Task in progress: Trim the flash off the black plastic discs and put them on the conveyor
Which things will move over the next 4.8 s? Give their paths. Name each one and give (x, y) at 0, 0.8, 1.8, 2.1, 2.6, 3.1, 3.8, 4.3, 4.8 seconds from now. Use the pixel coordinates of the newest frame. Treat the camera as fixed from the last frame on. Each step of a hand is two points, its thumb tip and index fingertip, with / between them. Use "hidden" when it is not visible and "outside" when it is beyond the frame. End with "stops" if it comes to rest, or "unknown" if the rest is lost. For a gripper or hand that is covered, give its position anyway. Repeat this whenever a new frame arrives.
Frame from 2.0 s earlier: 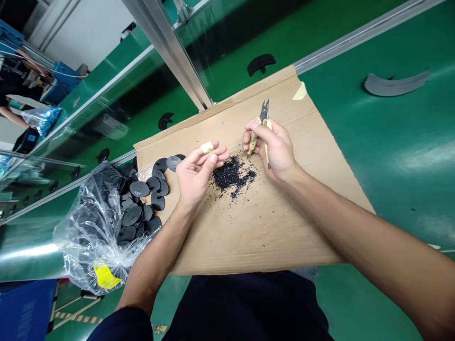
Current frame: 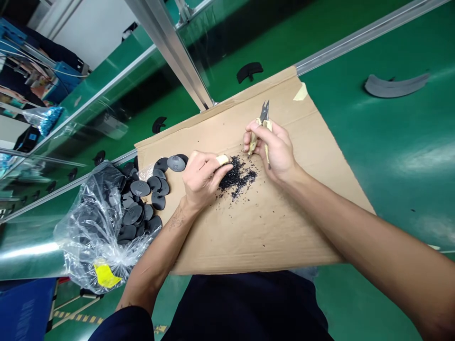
yellow-handled flush cutters: (262, 125) (261, 124) (265, 125) (264, 122) (265, 124) (266, 121) (262, 121) (270, 136) (261, 147)
black notched plastic piece: (159, 124) (159, 124) (159, 124) (159, 124) (159, 124) (159, 124) (159, 124) (149, 132) (160, 146)
left hand: (231, 163)/(228, 165) (250, 228)/(259, 199) (269, 279)/(289, 230) (267, 270)/(286, 222) (269, 265)/(289, 215) (277, 274)/(295, 222) (205, 159)/(208, 162) (156, 127)/(153, 134) unknown
right hand: (245, 119)/(251, 127) (246, 120)/(250, 127) (249, 119)/(253, 126) (248, 120)/(253, 126) (251, 121)/(253, 126) (251, 120)/(253, 126) (250, 113)/(251, 121) (244, 137)/(248, 135) (234, 152)/(237, 147)

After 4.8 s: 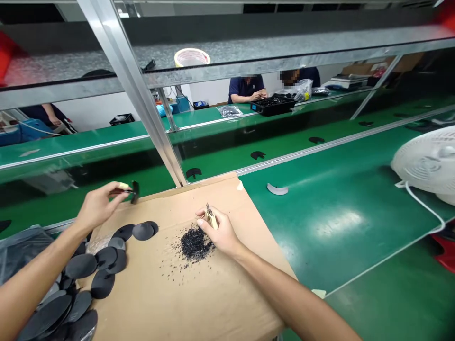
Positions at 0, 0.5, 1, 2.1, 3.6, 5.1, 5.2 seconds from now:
yellow-handled flush cutters: (211, 217) (195, 222) (201, 218) (193, 231) (188, 248) (190, 255) (190, 255)
black notched plastic piece: (132, 211) (170, 246) (177, 238) (158, 244) (139, 251) (147, 267) (151, 268)
black oval plastic disc: (142, 231) (130, 227) (150, 230) (166, 246) (157, 257) (149, 283) (150, 286)
right hand: (194, 220)/(196, 215) (177, 236)/(184, 232) (181, 225)/(187, 223) (171, 240)/(183, 239) (176, 252)/(171, 250) (169, 267)/(174, 263) (169, 270)/(175, 265)

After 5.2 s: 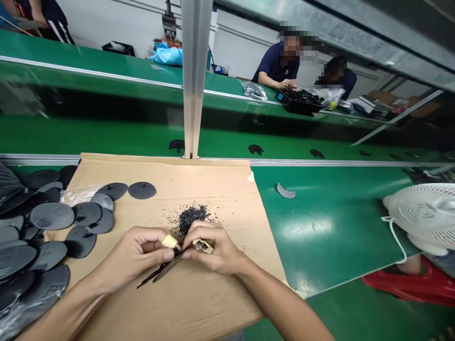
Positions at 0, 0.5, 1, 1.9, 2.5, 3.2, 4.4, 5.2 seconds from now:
yellow-handled flush cutters: (202, 245) (206, 242) (198, 221) (192, 227) (194, 224) (197, 228) (194, 228) (197, 218)
black notched plastic piece: (168, 264) (177, 239) (176, 229) (174, 233) (177, 231) (173, 226) (179, 237) (180, 226)
black oval plastic disc: (154, 273) (168, 240) (165, 230) (164, 235) (166, 233) (164, 226) (170, 239) (171, 228)
left hand: (176, 251)/(175, 257) (168, 236)/(184, 235) (171, 233)/(174, 222) (173, 237)/(177, 223) (174, 238)/(177, 222) (166, 228)/(167, 218) (170, 237)/(178, 226) (170, 233)/(177, 220)
right hand: (178, 259)/(182, 252) (185, 241)/(186, 241) (195, 218)/(188, 214) (193, 219)/(187, 219) (197, 217)/(193, 223) (187, 226)/(184, 224) (194, 215)/(191, 217) (201, 212)/(193, 213)

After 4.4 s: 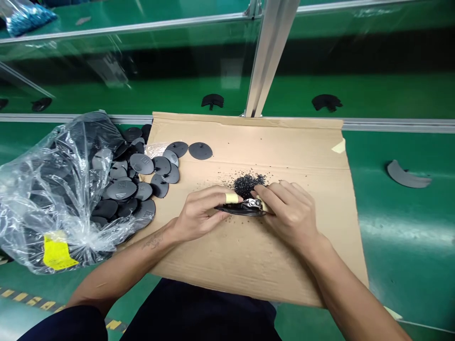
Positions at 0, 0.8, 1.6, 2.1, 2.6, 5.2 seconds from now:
yellow-handled flush cutters: (257, 204) (261, 193) (255, 223) (271, 201) (271, 196) hidden
black notched plastic piece: (242, 209) (242, 198) (231, 232) (130, 65) (110, 88) (110, 88)
black oval plastic disc: (232, 208) (233, 198) (221, 233) (130, 65) (110, 88) (110, 88)
black notched plastic piece: (213, 100) (213, 100) (213, 100) (213, 100) (204, 89) (248, 191)
black oval plastic disc: (200, 151) (200, 151) (200, 151) (200, 151) (200, 151) (224, 194)
left hand: (233, 207)/(244, 199) (233, 203)/(241, 191) (213, 207)/(223, 210) (149, 82)/(145, 75) (202, 88)/(197, 86) (234, 200)/(229, 189)
right hand: (259, 190)/(254, 190) (266, 188)/(257, 186) (268, 210)/(252, 209) (273, 192)/(256, 188) (271, 187)/(258, 183) unknown

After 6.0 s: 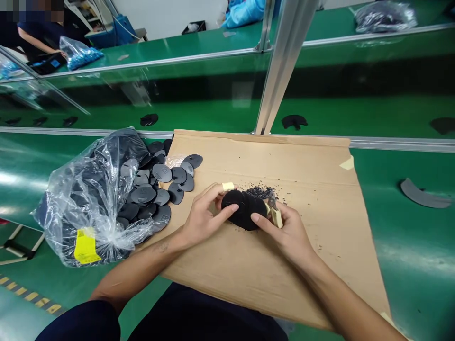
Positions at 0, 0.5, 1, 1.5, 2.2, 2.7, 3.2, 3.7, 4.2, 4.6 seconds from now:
yellow-handled flush cutters: (275, 214) (278, 213) (277, 216) (276, 217) (275, 218) (272, 223) (270, 229) (268, 234) stops
black notched plastic piece: (252, 212) (251, 211) (254, 211) (250, 212) (250, 212) (259, 207) (249, 215) (245, 225) stops
black oval plastic disc: (235, 204) (225, 193) (236, 205) (237, 207) (236, 206) (241, 204) (234, 214) (234, 225) stops
left hand: (237, 204)/(237, 187) (229, 195)/(219, 181) (238, 204)/(232, 192) (239, 206)/(229, 196) (240, 206)/(238, 194) (243, 200)/(242, 198) (243, 219)/(246, 206) (243, 227)/(249, 212) (242, 228)/(251, 211) (240, 228)/(253, 214)

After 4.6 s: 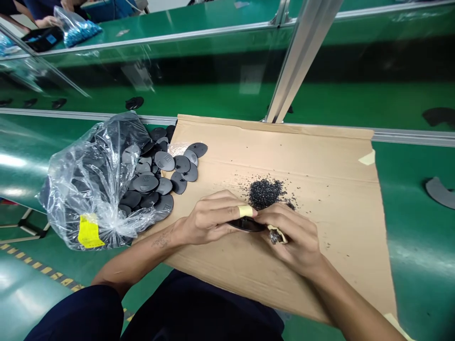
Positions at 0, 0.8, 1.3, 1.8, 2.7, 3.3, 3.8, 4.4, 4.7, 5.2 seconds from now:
yellow-handled flush cutters: (277, 234) (278, 233) (280, 233) (289, 240) (269, 216) (269, 212) (273, 208) (290, 221) (270, 231) (272, 243)
black notched plastic piece: (250, 224) (252, 224) (243, 235) (255, 216) (255, 216) (251, 217) (256, 211) (252, 210) (249, 218) (251, 220)
black oval plastic disc: (241, 224) (241, 224) (226, 232) (244, 214) (243, 214) (239, 217) (245, 210) (238, 207) (237, 214) (242, 219)
left hand: (247, 225)/(263, 211) (249, 228)/(261, 211) (251, 226)/(252, 225) (246, 218)/(263, 211) (248, 222)/(257, 210) (249, 224)/(264, 206) (249, 217)/(260, 205) (236, 205)/(242, 203) (239, 211)/(250, 208) (236, 212)/(255, 209)
right hand: (260, 223)/(252, 223) (262, 222)/(253, 220) (255, 226)/(252, 227) (263, 221)/(263, 220) (271, 208)/(261, 203) (280, 206)/(268, 208) (283, 202)/(270, 200) (272, 213)/(266, 206) (276, 218)/(261, 216) (274, 225)/(260, 224)

